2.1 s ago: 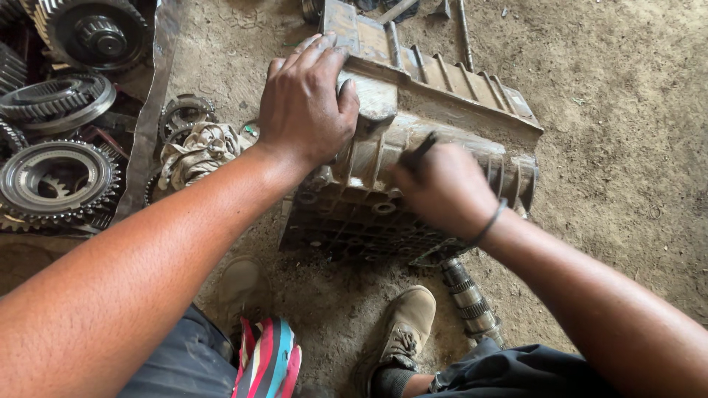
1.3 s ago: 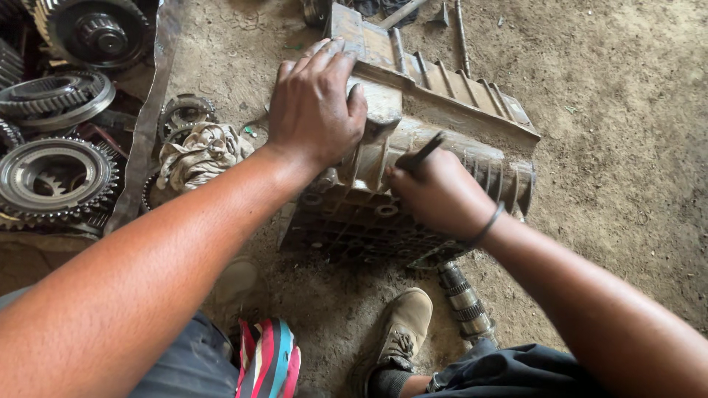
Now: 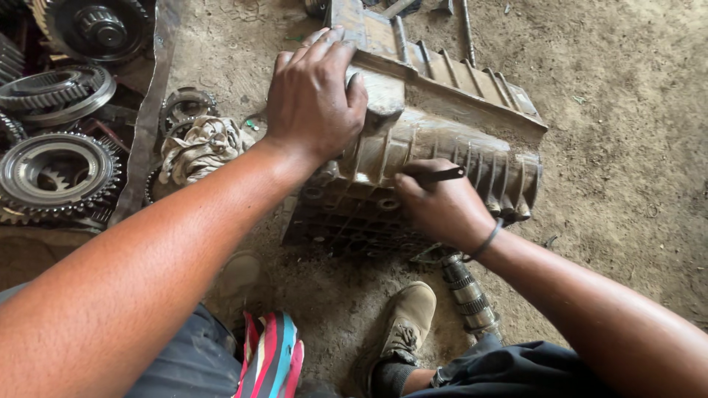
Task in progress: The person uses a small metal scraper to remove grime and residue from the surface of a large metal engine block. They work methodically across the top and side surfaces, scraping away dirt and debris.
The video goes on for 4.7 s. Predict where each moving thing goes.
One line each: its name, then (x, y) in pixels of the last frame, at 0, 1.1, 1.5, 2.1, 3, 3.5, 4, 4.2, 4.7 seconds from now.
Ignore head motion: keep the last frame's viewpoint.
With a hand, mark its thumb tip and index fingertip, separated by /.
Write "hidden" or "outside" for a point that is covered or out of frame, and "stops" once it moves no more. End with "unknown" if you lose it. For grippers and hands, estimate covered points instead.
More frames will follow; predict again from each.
thin black metal scraper blade: (431, 177) (433, 196) (435, 155) (413, 178) (438, 151) (436, 142) (421, 137) (422, 134) (424, 124)
right hand: (401, 175)/(399, 183) (401, 178)/(404, 177) (399, 170)/(395, 179) (391, 175)/(392, 180) (396, 162)/(392, 178) (397, 159)/(397, 169) (397, 153)/(404, 174) (400, 159)/(415, 177) (394, 154)/(405, 173)

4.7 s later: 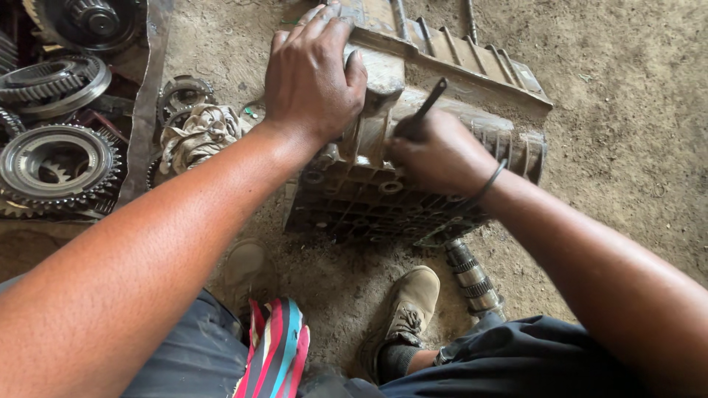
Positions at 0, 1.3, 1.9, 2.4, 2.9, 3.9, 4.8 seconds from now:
thin black metal scraper blade: (423, 109) (431, 147) (434, 126) (441, 103) (425, 111) (447, 121) (430, 117)
right hand: (392, 142)/(404, 162) (401, 147)/(402, 149) (403, 136)/(407, 154) (401, 135)/(407, 147) (397, 136)/(401, 150) (410, 142)/(411, 149) (408, 135)/(420, 147)

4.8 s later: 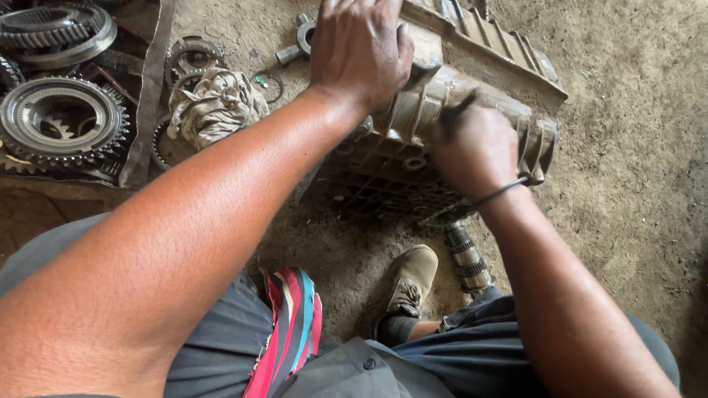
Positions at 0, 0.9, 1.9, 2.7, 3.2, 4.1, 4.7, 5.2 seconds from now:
thin black metal scraper blade: (457, 111) (467, 101) (431, 76) (431, 90) (467, 109) (484, 145) (459, 154) (450, 161)
right hand: (434, 126)/(442, 139) (433, 118)/(439, 134) (424, 122)/(442, 138) (421, 123)/(438, 138) (423, 128)/(427, 135) (464, 135)/(439, 161) (436, 141)/(435, 141) (430, 145)/(442, 165)

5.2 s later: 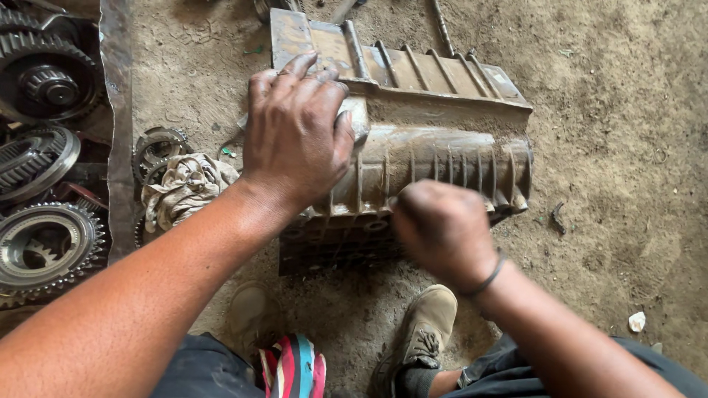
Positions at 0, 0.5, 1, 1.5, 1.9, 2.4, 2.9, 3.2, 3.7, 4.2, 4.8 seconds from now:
thin black metal scraper blade: (412, 216) (395, 220) (413, 209) (407, 201) (410, 191) (410, 196) (414, 183) (418, 175) (426, 167) (414, 181) (407, 177)
left hand: (345, 111)/(337, 93) (342, 108)/(335, 89) (341, 105)/(334, 83) (341, 104)/(333, 87) (340, 102)/(334, 84) (339, 100)/(334, 87) (338, 100)/(334, 88) (338, 101)/(334, 85) (337, 99)/(334, 78) (334, 96)/(332, 82) (327, 94)/(331, 82)
right hand: (387, 204)/(405, 220) (378, 211)/(392, 224) (385, 205)/(391, 199) (377, 200)/(381, 205) (379, 200)/(383, 202) (379, 200)/(379, 201) (377, 196)/(381, 200) (381, 193)/(385, 199) (389, 185)/(391, 190) (381, 187)/(379, 187) (377, 190)/(383, 201)

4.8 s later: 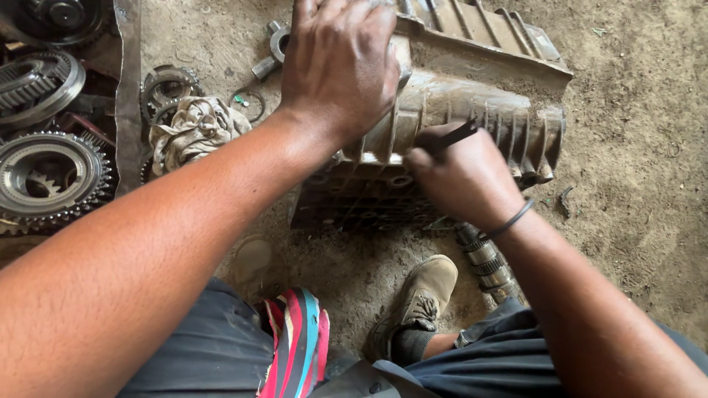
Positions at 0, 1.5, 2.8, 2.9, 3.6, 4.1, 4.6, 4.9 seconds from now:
thin black metal scraper blade: (446, 139) (453, 126) (438, 151) (436, 146) (433, 146) (453, 137) (441, 147) (458, 134)
left hand: (375, 41)/(381, 29) (366, 35)/(383, 8) (359, 36)/(374, 30) (359, 34)/(376, 21) (361, 31)/(373, 30) (370, 35)/(379, 28) (376, 35)/(381, 27) (376, 35)/(382, 29)
right hand: (414, 150)/(416, 164) (408, 145)/(408, 157) (402, 147)/(401, 149) (399, 146)/(396, 147) (400, 146)/(397, 149) (406, 147)/(403, 147) (408, 150)/(415, 157) (419, 142)/(420, 148)

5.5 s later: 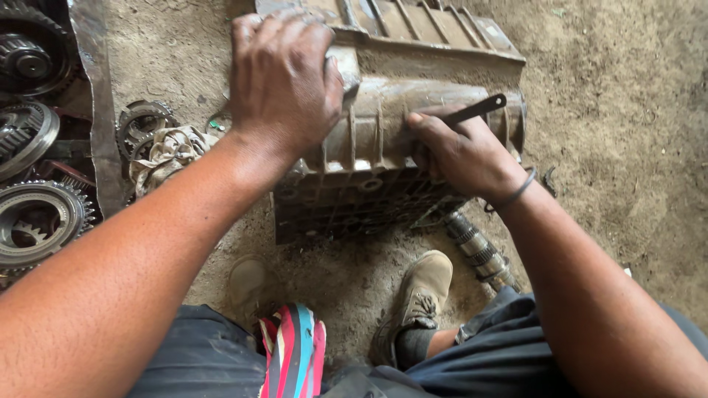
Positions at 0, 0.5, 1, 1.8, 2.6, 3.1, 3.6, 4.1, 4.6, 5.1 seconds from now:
thin black metal scraper blade: (459, 115) (425, 162) (422, 163) (439, 130) (435, 125) (408, 135) (434, 125) (442, 143) (431, 155) (439, 117)
left hand: (322, 55)/(318, 42) (321, 57)/(316, 42) (319, 55)/(316, 42) (316, 48)/(314, 41) (310, 51)/(313, 41) (304, 49)/(314, 34) (303, 47)/(311, 40) (304, 47)/(314, 37) (302, 44)/(317, 20) (304, 43)/(316, 31)
right hand: (407, 123)/(394, 150) (395, 150)/(400, 162) (394, 154)/(397, 153) (392, 138)/(388, 157) (389, 143)/(384, 151) (387, 148)/(389, 158) (390, 147)/(386, 157) (400, 147)/(401, 145) (395, 151)/(394, 151) (392, 133)/(387, 144)

